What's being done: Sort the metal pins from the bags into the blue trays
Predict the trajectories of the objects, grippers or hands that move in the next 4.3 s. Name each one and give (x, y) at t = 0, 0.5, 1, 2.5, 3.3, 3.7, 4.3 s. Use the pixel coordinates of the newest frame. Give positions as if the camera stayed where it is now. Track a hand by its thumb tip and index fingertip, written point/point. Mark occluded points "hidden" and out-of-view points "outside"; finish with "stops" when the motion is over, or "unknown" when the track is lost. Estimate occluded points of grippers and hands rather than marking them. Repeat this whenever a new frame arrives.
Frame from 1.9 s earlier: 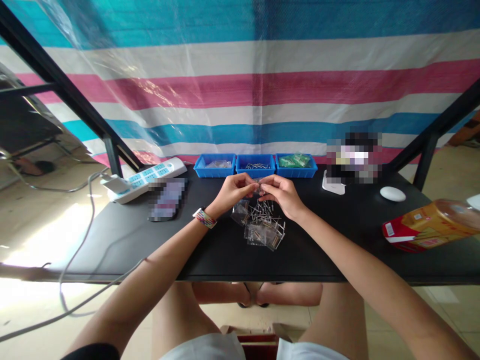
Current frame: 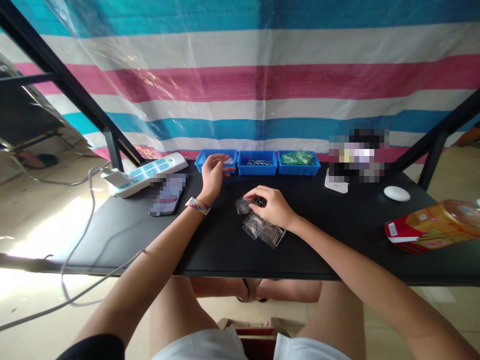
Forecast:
small clear plastic bag: (245, 203) (259, 179) (259, 179) (210, 155) stops
thin metal pin: hidden hidden hidden (276, 188) (262, 182) stops
left hand: (226, 161)/(224, 157) (265, 186)/(259, 185) (256, 172)/(257, 189) (241, 169)/(244, 168) (260, 182)/(257, 187) stops
right hand: (251, 206)/(245, 202) (264, 180)/(267, 176) (264, 181)/(263, 182) (280, 193)/(282, 193) (264, 185)/(269, 184) (267, 182)/(273, 182) (267, 184)/(273, 183)

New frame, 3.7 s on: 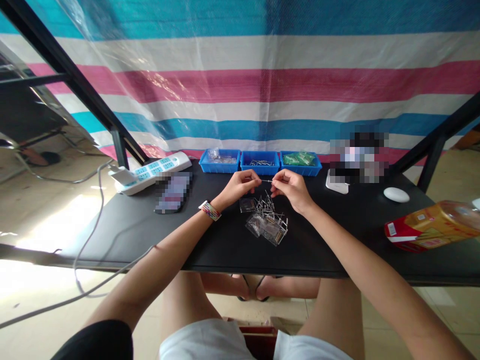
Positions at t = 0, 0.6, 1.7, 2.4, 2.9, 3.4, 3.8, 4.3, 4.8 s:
thin metal pin: hidden hidden hidden (261, 181) (262, 176) (263, 176) (263, 176) (271, 173) (282, 168)
left hand: (263, 182)/(258, 186) (264, 181)/(258, 185) (251, 177)/(253, 178) (259, 177)/(256, 183) (262, 176)/(255, 183) (261, 174)/(257, 185) (262, 178)/(257, 180) (258, 180)/(257, 180) (259, 197)/(268, 196)
right hand: (270, 182)/(276, 182) (270, 183)/(275, 182) (269, 175)/(269, 176) (261, 185)/(266, 185) (261, 180)/(268, 177) (264, 178)/(271, 177) (265, 178)/(270, 177) (270, 172)/(276, 173) (279, 168)/(273, 168)

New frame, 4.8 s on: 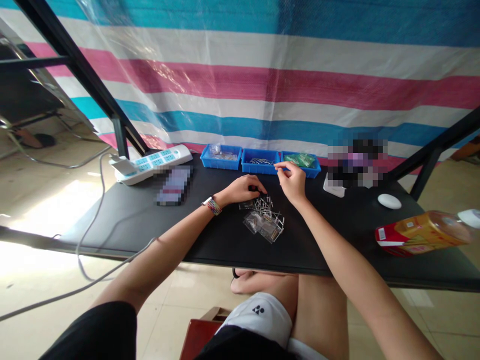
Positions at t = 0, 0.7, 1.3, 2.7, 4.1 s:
left hand: (258, 195)/(267, 195) (260, 196)/(258, 197) (260, 179)/(256, 183) (258, 173)/(255, 183) (258, 179)/(255, 181)
right hand: (279, 168)/(273, 168) (268, 182)/(264, 182) (261, 183)/(264, 183) (264, 178)/(269, 176) (263, 178)/(270, 178)

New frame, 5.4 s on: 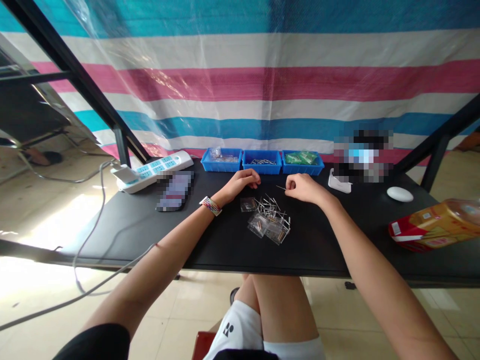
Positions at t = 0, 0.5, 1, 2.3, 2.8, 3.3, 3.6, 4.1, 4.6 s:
small clear plastic bag: (248, 205) (248, 205) (248, 205) (248, 205) (248, 202) (262, 179) (261, 177) (262, 179) (228, 155)
thin metal pin: (281, 187) (265, 182) (265, 180) hidden hidden hidden hidden hidden hidden
left hand: (260, 179)/(258, 182) (263, 179)/(258, 185) (262, 177)/(258, 183) (255, 175)/(256, 174) (254, 174)/(255, 173) (265, 182)/(261, 179) (264, 176)/(256, 177) (262, 176)/(258, 179) (223, 153)/(224, 154)
right hand: (287, 193)/(288, 192) (268, 184)/(273, 184) (267, 180)/(273, 180) (255, 193)/(256, 192) (245, 205)/(246, 202) (262, 174)/(268, 178) (262, 178)/(265, 177) (264, 178)/(260, 177) (272, 194)/(273, 194)

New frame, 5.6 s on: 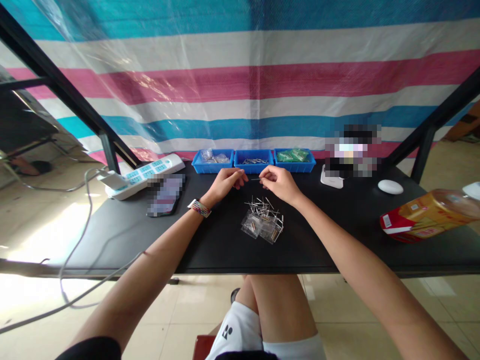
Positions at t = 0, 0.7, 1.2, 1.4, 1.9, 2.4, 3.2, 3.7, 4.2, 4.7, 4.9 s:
thin metal pin: (254, 180) (255, 176) (254, 176) (255, 176) (256, 177) (271, 170) hidden hidden hidden hidden hidden
left hand: (247, 171)/(245, 183) (254, 178)/(249, 179) (252, 174)/(247, 182) (253, 175)/(247, 181) (253, 178)/(248, 178) (245, 171)/(246, 171) (246, 174)/(247, 174) (249, 172)/(250, 180) (251, 177)/(247, 180) stops
right hand: (261, 181)/(262, 180) (257, 176)/(262, 176) (257, 177)/(263, 176) (258, 177)/(263, 176) (259, 178)/(265, 177) (264, 172)/(264, 175) (273, 201)/(269, 199) (263, 175)/(266, 175) (258, 176)/(263, 176) stops

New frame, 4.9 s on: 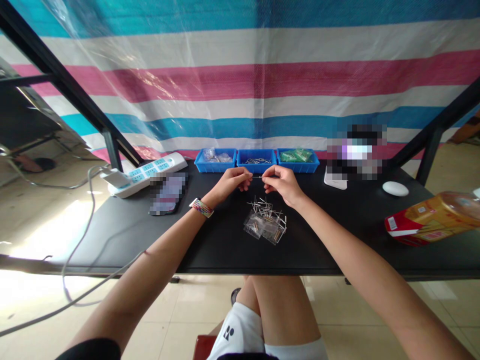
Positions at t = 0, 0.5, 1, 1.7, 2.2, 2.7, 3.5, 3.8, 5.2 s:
thin metal pin: hidden hidden hidden hidden hidden (265, 185) (258, 178) (256, 176) hidden
left hand: (255, 175)/(250, 182) (257, 178)/(251, 179) (256, 180)/(250, 177) (246, 172)/(245, 170) (248, 174)/(248, 174) (252, 176)/(252, 179) (256, 179)/(252, 181) (254, 174)/(250, 182) (247, 174)/(249, 172)
right hand: (259, 179)/(265, 177) (264, 177)/(267, 176) (263, 179)/(266, 177) (260, 190)/(259, 192) (263, 200)/(260, 201) (265, 178)/(266, 178) (259, 176)/(264, 177) (260, 178)/(264, 173) (268, 225)/(269, 215)

